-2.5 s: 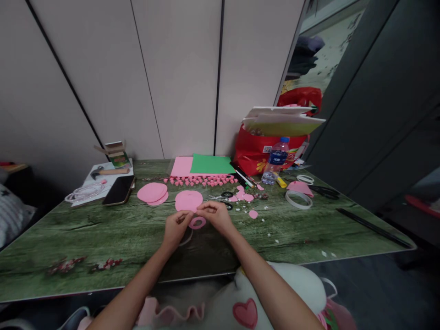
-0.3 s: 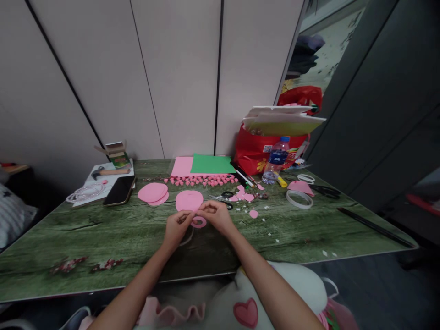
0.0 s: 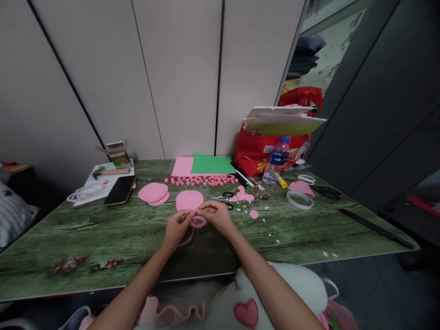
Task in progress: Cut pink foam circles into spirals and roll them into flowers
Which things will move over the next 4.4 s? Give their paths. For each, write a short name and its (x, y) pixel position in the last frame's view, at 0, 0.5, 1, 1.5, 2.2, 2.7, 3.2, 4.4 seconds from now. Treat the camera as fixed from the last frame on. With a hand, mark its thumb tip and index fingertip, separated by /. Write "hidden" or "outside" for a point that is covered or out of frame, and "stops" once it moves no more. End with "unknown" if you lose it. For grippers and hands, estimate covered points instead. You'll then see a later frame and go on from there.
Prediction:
right hand: (198, 213)/(199, 209) (198, 213)/(199, 210) (197, 214)/(200, 210) (195, 217)/(199, 212) (195, 218)/(197, 213) (195, 216)/(195, 212) (194, 219)/(199, 214) (158, 273)/(152, 246)

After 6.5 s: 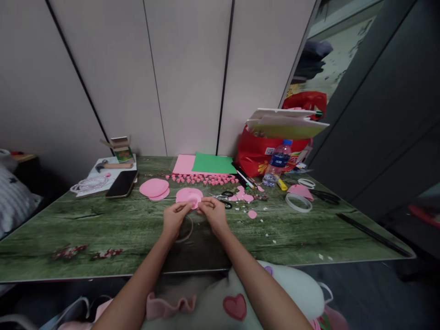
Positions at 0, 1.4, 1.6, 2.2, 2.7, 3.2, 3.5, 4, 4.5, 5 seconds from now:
right hand: (198, 203)/(201, 201) (190, 213)/(188, 210) (190, 213)/(189, 210) (191, 212)/(192, 208) (198, 204)/(200, 202) (198, 205)/(199, 201) (198, 204)/(198, 200) (195, 208)/(193, 204) (191, 216)/(193, 212) (193, 214)/(193, 210)

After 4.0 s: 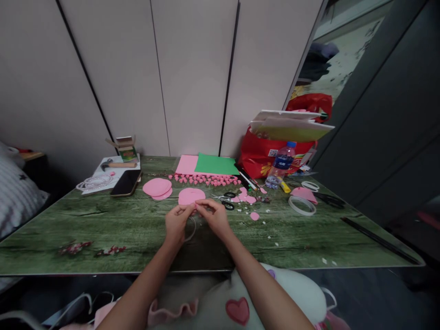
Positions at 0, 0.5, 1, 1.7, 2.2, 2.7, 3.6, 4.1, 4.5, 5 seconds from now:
right hand: (197, 208)/(196, 203) (194, 216)/(196, 211) (196, 214)/(196, 210) (198, 210)/(198, 207) (198, 209)/(198, 208) (198, 210)/(199, 208) (198, 212)/(204, 207) stops

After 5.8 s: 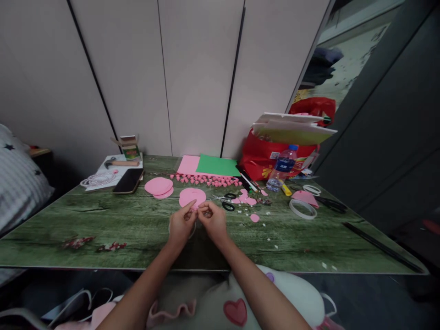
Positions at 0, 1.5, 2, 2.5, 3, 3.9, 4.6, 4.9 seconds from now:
pink foam spiral: (196, 207) (184, 202) (178, 202) (180, 201) (178, 201) (177, 201) (178, 201) (181, 201)
thin white tape roll: (183, 225) (190, 216) (185, 211) stops
small black-handled scissors: (228, 200) (225, 199) (222, 202) (202, 203) (205, 207) (197, 218) (199, 218) (209, 208)
left hand: (196, 211)/(198, 204) (186, 206)/(187, 199) (180, 204)/(178, 196) (181, 204)/(181, 196) (179, 203)/(178, 196) (178, 203)/(177, 196) (179, 204)/(178, 196) (182, 204)/(181, 196)
right hand: (198, 211)/(198, 209) (223, 200)/(218, 196) (227, 204)/(225, 197) (203, 210)/(201, 195) (200, 217)/(200, 201) (191, 231)/(188, 216) (193, 231)/(191, 220) (208, 214)/(206, 207)

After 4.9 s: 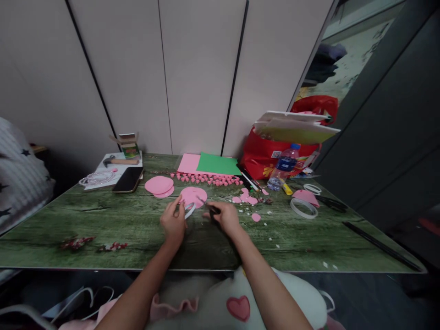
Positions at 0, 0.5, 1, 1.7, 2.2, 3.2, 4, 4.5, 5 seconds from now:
pink foam spiral: (182, 201) (190, 206) (198, 212) (193, 208) (193, 207) (201, 211) stops
thin white tape roll: (188, 211) (191, 219) (191, 222) stops
small black-handled scissors: (210, 208) (231, 212) (230, 210) (230, 210) (233, 211) (238, 212) stops
left hand: (183, 204)/(182, 196) (195, 211)/(198, 207) (197, 213)/(201, 208) (195, 209)/(196, 204) (195, 210)/(195, 204) (200, 211)/(202, 208) stops
right hand: (209, 214)/(207, 207) (237, 217)/(229, 211) (228, 208)/(226, 211) (226, 210)/(226, 214) unknown

